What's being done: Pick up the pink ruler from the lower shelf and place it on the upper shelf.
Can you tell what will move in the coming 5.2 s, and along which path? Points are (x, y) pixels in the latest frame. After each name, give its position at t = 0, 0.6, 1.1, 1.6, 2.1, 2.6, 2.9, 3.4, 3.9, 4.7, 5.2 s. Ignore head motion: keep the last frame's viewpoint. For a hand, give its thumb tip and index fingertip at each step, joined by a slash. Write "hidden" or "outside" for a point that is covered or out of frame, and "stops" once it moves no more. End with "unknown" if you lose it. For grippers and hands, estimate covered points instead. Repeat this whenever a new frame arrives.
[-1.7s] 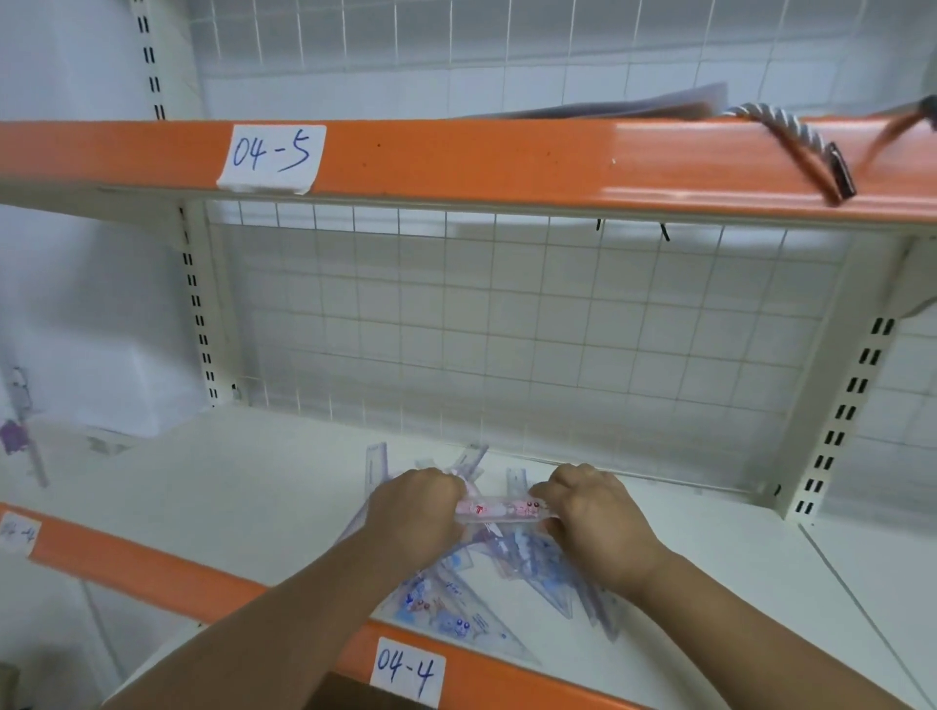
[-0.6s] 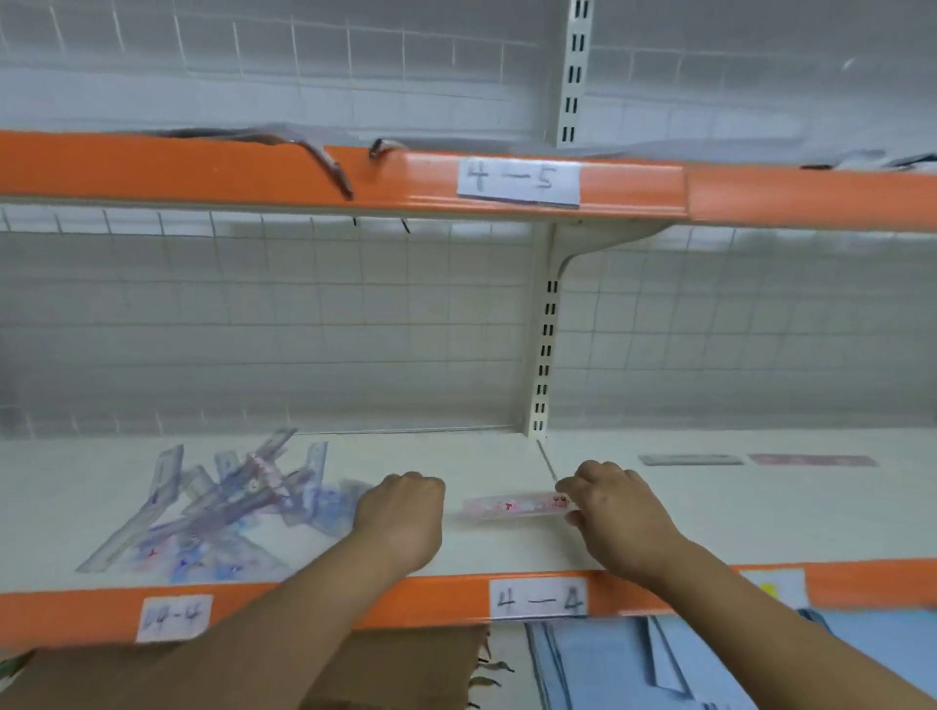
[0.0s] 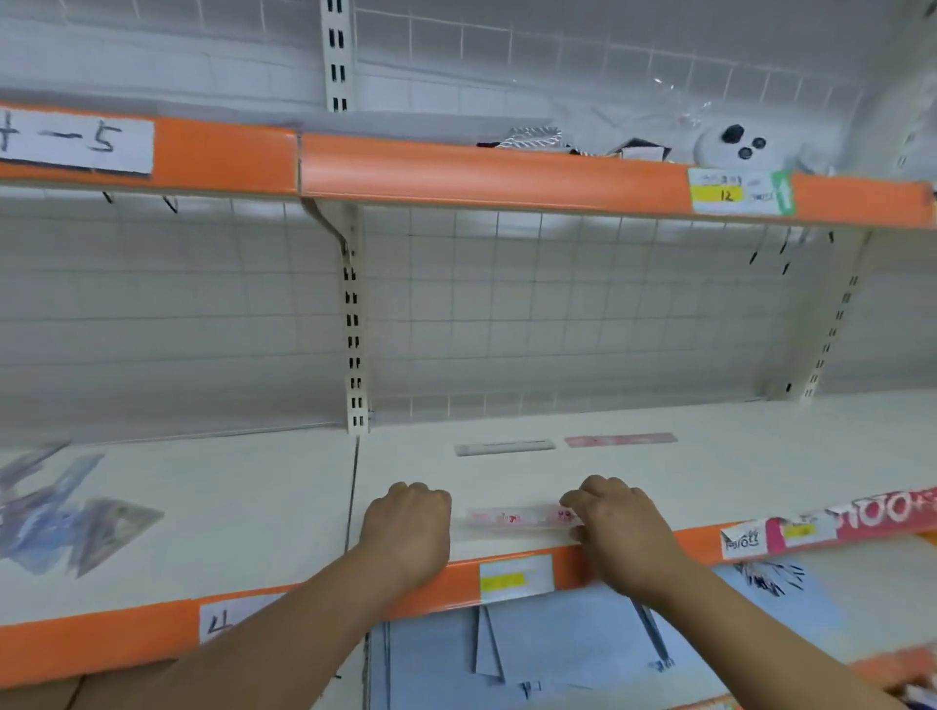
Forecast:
pink patterned ruler: (530, 517) (598, 451) (614, 425) (611, 437) stops
left hand: (425, 517)/(428, 514) (522, 434)/(524, 437) (551, 430)/(545, 433) (556, 447)/(546, 445) (547, 444)/(538, 443) (542, 452)/(530, 452) (515, 469)/(506, 474) (338, 560)/(339, 567) (1, 671)/outside outside outside
right hand: (575, 518)/(559, 500) (630, 453)/(619, 438) (646, 422)/(629, 415) (627, 433)/(621, 433) (627, 433)/(617, 436) (603, 424)/(597, 429) (574, 436)/(571, 440) (419, 494)/(426, 498) (204, 565)/(229, 559) (32, 495)/(43, 508) outside

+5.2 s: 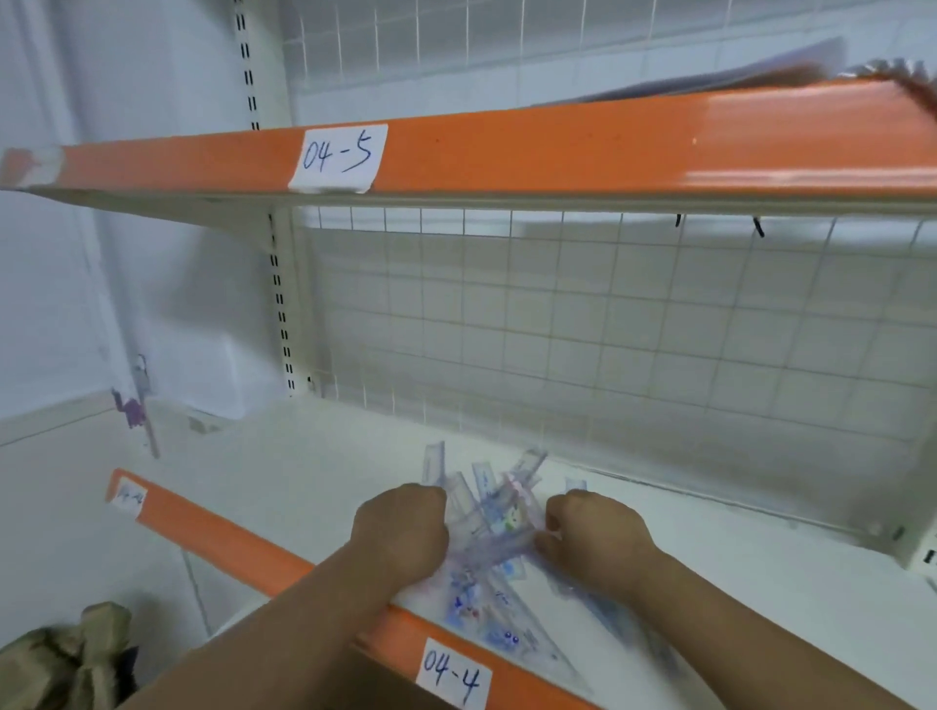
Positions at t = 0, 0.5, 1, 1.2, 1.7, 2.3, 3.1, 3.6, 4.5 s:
pink patterned ruler: (524, 501) (524, 501) (522, 539) (519, 529) (521, 525) (559, 533) outside outside outside
left hand: (439, 510)/(431, 508) (439, 504)/(434, 507) (460, 522)/(476, 497) (451, 510)/(467, 504) (464, 513)/(470, 503) (462, 505)/(478, 501) (763, 620)/(752, 614) outside outside
right hand: (534, 524)/(550, 520) (555, 543)/(558, 530) (578, 540)/(556, 538) (547, 531)/(545, 506) (543, 544)/(544, 527) (600, 543)/(599, 521) outside outside outside

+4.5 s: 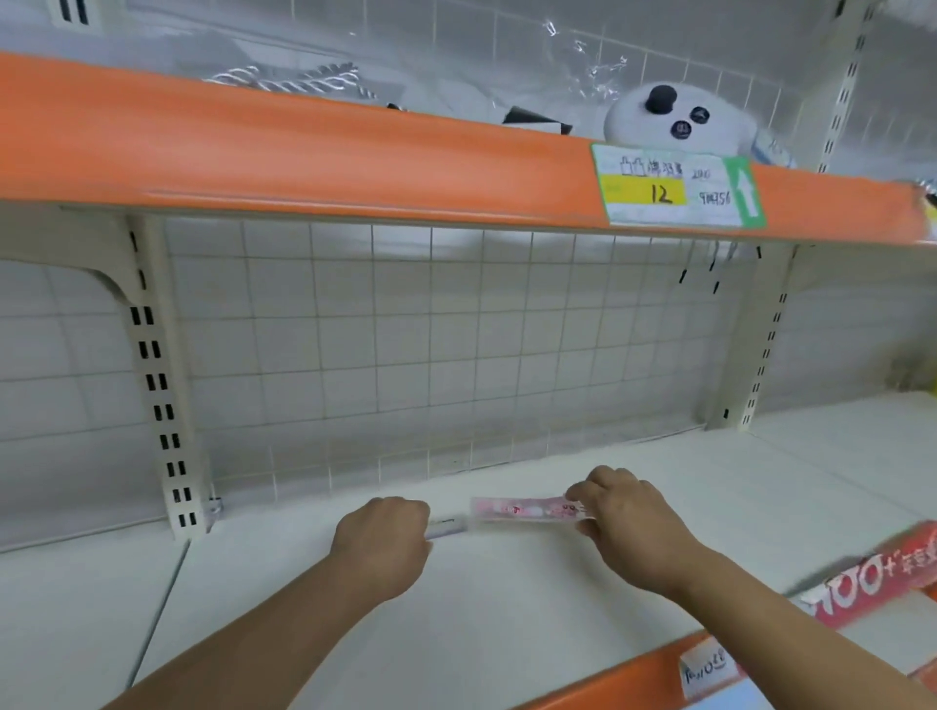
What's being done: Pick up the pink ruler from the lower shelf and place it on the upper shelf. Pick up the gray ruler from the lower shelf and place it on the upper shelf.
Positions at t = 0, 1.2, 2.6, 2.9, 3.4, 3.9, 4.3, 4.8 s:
left hand: (424, 525)/(416, 532) (453, 534)/(441, 531) outside unknown
right hand: (574, 509)/(558, 482) (562, 497)/(555, 502) outside outside outside outside outside outside

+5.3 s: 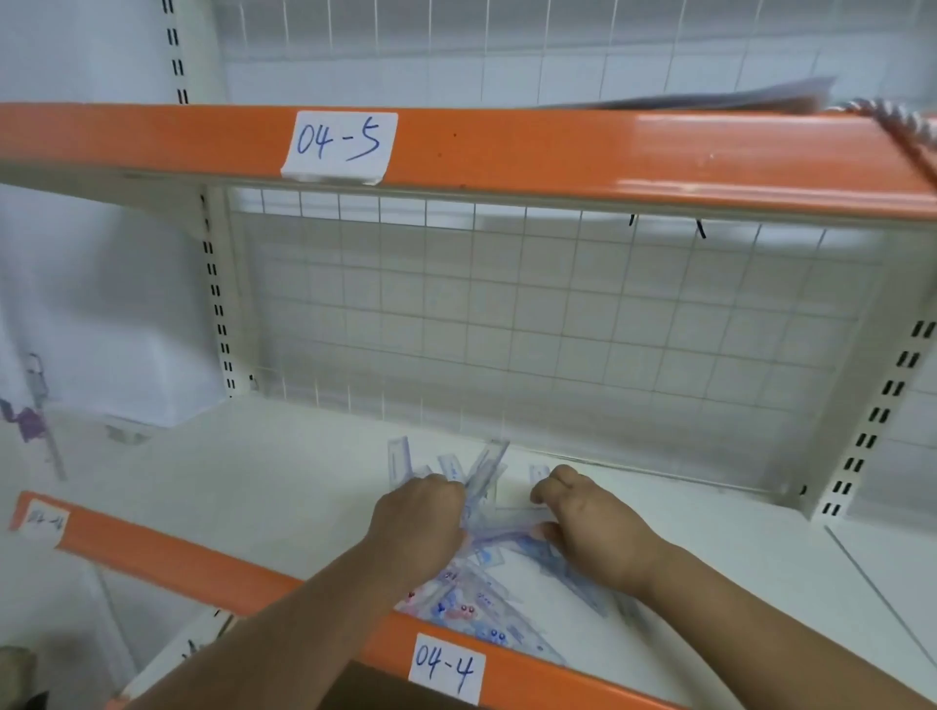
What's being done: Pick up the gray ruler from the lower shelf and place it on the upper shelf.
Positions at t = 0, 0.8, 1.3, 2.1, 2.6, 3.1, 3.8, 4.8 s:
clear gray ruler: (509, 518) (658, 578) outside outside outside outside outside outside
left hand: (456, 516)/(457, 496) (557, 545)/(586, 541) (823, 652)/(838, 648) outside outside outside outside outside
right hand: (532, 517)/(530, 491) (707, 593)/(693, 549) outside outside outside outside outside outside

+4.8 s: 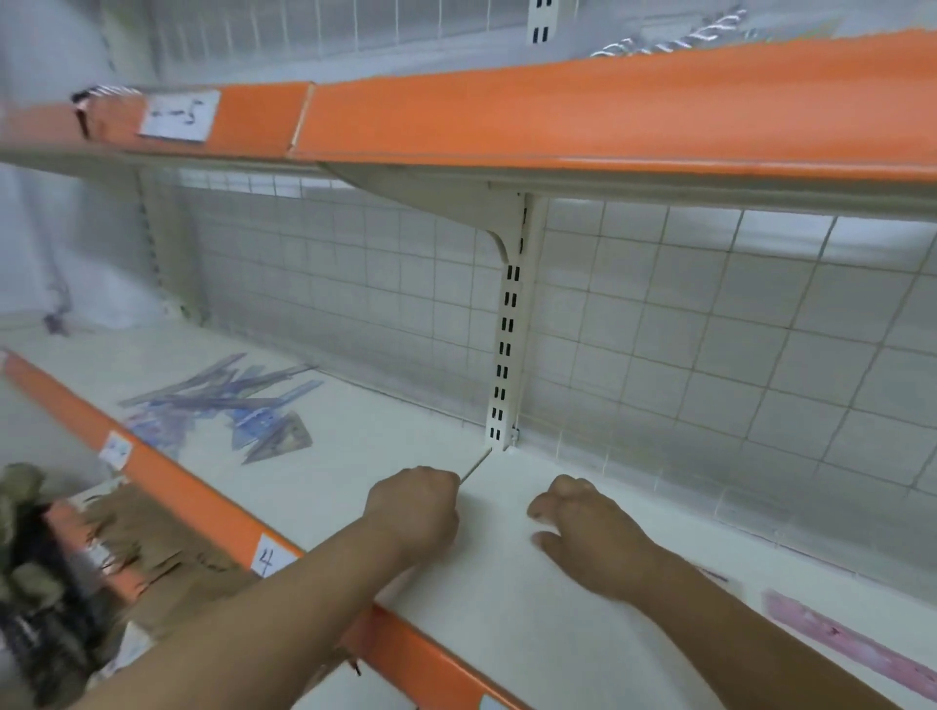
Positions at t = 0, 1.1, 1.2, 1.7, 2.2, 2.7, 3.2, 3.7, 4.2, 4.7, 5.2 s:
clear bluish-gray ruler: (220, 403) (220, 403) (220, 403) (220, 403) (217, 409) (214, 401) (215, 408) (217, 427) (217, 414) (227, 424) (215, 423)
left hand: (445, 496)/(447, 491) outside outside (81, 391)/(96, 389) (155, 376)/(169, 376) (171, 383)/(181, 385) (176, 410)/(195, 400) (182, 392)/(219, 380) (192, 403)/(189, 399) (189, 403)/(185, 396) (185, 398)/(181, 392)
right hand: (528, 523)/(522, 499) (106, 475)/(121, 462) (124, 456)/(136, 448) (216, 398)/(221, 392) (225, 405)/(232, 409) (221, 403)/(231, 406) (217, 407)/(221, 412) (214, 396)/(211, 408) (241, 407)/(230, 403) (255, 409)/(279, 396) (224, 409)/(218, 395)

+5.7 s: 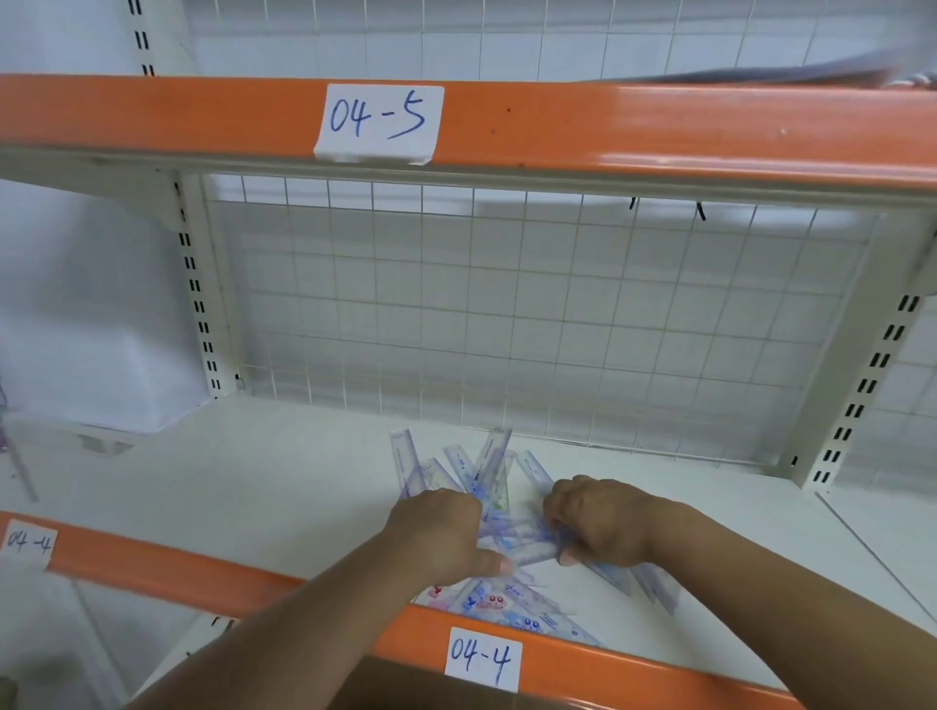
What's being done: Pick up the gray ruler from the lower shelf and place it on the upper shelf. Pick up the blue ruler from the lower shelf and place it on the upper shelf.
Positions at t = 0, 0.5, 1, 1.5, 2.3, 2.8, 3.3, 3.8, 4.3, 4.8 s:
clear bluish-gray ruler: (520, 539) (530, 537) (603, 554) (857, 651) outside outside outside outside outside outside
left hand: (511, 556)/(468, 536) (474, 540)/(472, 530) (565, 559)/(555, 528) (692, 604)/(681, 581) outside outside outside outside outside outside
right hand: (554, 549)/(545, 517) (555, 545)/(547, 516) (644, 568)/(623, 525) (896, 668)/(867, 606) outside outside outside outside outside outside

